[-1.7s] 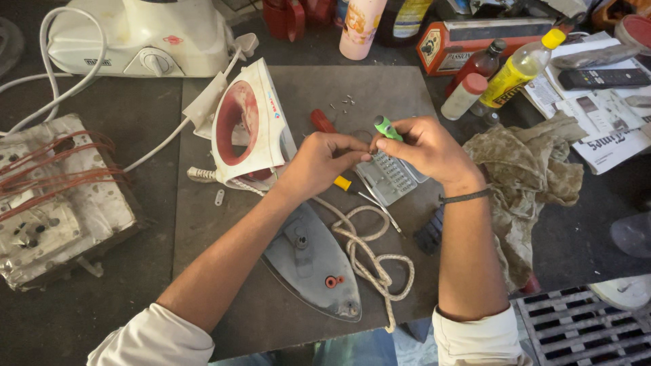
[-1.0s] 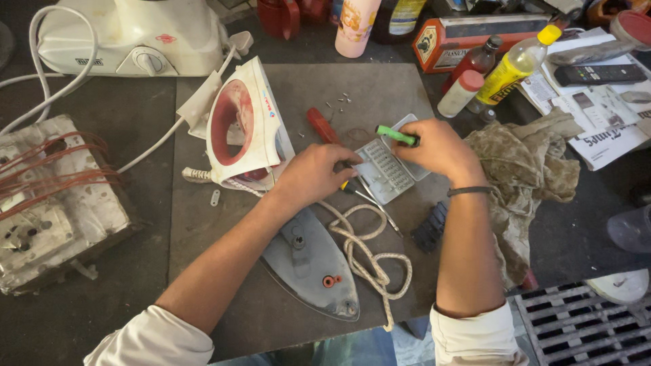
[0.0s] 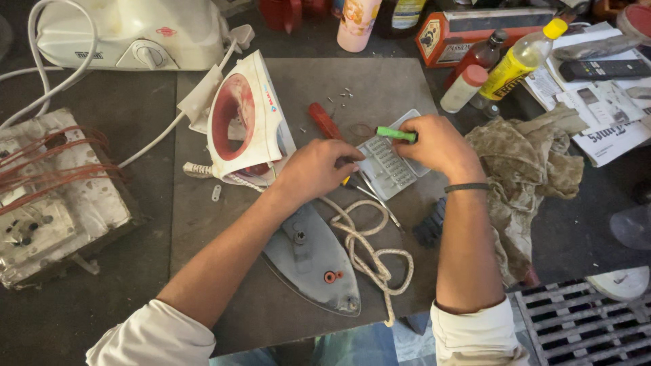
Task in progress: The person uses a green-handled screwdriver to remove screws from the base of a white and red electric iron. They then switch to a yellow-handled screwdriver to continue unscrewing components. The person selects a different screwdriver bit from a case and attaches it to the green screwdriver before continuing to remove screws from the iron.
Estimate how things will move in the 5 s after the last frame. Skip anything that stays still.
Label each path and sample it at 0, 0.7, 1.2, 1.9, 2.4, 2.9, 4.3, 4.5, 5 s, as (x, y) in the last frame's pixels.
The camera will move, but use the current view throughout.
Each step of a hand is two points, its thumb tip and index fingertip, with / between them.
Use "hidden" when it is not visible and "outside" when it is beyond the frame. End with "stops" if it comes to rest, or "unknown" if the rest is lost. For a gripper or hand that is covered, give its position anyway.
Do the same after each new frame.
green-handled screwdriver: (399, 135) (394, 139) (398, 132) (401, 129) (399, 131) (408, 144) (414, 149) (410, 154) (414, 137)
left hand: (357, 169)/(361, 158) (357, 168)/(362, 156) (357, 169)/(361, 157) (356, 166)/(362, 157) (357, 168)/(361, 160) (360, 178)/(367, 172) (357, 177)/(365, 171) (358, 177)/(366, 172) (365, 173)/(369, 162)
right hand: (397, 151)/(402, 139) (394, 152)/(399, 143) (392, 150)/(397, 140) (391, 141)/(400, 131) (389, 142)/(398, 134) (402, 160)/(411, 151) (409, 167)/(423, 159) (410, 172)/(421, 163) (414, 158)/(423, 150)

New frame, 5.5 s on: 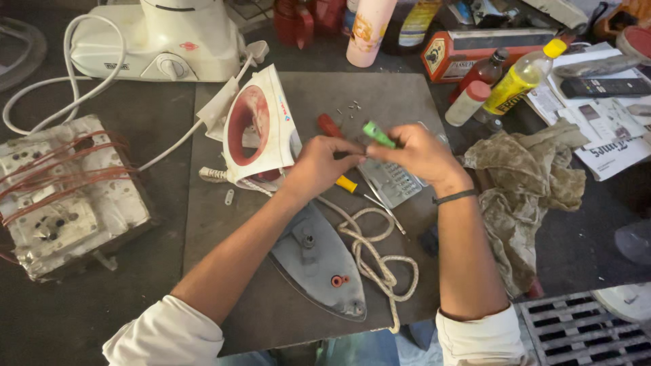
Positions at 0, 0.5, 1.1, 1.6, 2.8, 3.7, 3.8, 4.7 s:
green-handled screwdriver: (381, 137) (404, 110) (400, 111) (397, 109) (367, 125) (342, 150) stops
small metal screwdriver bit: hidden (348, 134) (346, 127) (342, 121) hidden hidden hidden hidden
left hand: (362, 159)/(363, 152) (342, 134)/(344, 131) (340, 127)/(339, 126) (335, 124)/(337, 120) (338, 148)/(338, 114) (316, 184)/(322, 147) stops
right hand: (371, 153)/(379, 157) (409, 96)/(397, 111) (405, 96)/(395, 110) (402, 98)/(392, 109) (349, 132)/(347, 136) (324, 163)/(328, 161) stops

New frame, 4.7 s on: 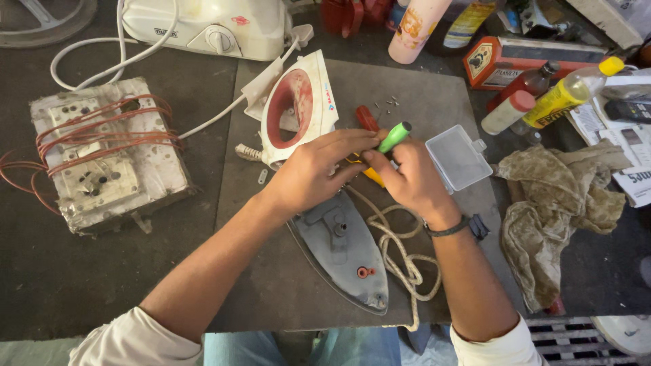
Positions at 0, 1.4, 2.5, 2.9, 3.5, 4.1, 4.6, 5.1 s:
green-handled screwdriver: (389, 142) hidden hidden hidden hidden hidden hidden (370, 160)
left hand: (360, 174)/(375, 136) (357, 155)/(380, 128) (352, 162)/(369, 140) (342, 151)/(368, 135) (359, 173)/(387, 148) (360, 170)/(368, 136) (343, 179)/(364, 121) (346, 188)/(343, 187)
right hand: (367, 153)/(372, 149) (371, 133)/(352, 150) (367, 141)/(333, 145) (362, 141)/(334, 150) (379, 151)/(353, 171) (370, 145)/(350, 164) (391, 133)/(376, 159) (384, 136)/(371, 169)

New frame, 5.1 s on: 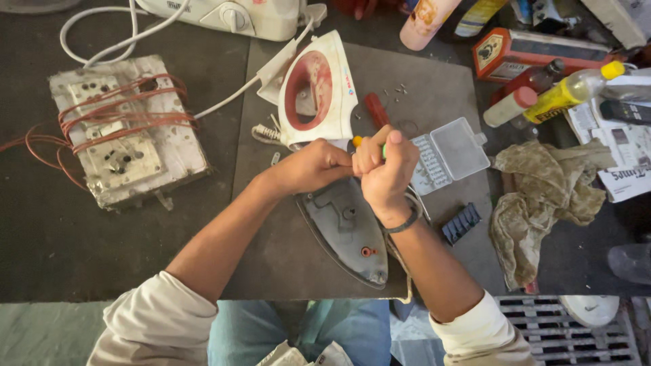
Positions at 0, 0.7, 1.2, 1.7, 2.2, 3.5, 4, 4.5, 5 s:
green-handled screwdriver: (382, 153) (379, 156) (376, 158) (377, 157) (379, 156) hidden (400, 119) (365, 129) (365, 129)
red-handled screwdriver: (381, 118) (381, 118) (381, 118) (381, 118) (381, 118) (381, 118) (381, 118) (390, 140) (429, 96)
left hand: (354, 176)/(351, 175) (352, 176)/(345, 177) (356, 177)/(360, 175) (353, 179)/(357, 174) (354, 181)/(358, 176) (356, 180)/(354, 174) (356, 163)/(364, 153) (352, 169)/(362, 159) (354, 164)/(366, 141)
right hand: (399, 131)/(382, 161) (396, 141)/(393, 168) (385, 133)/(376, 140) (384, 119)/(377, 157) (400, 119)/(384, 151) (412, 121)/(395, 153) (395, 82)/(385, 89) (370, 120)/(373, 96) (430, 70)/(432, 54)

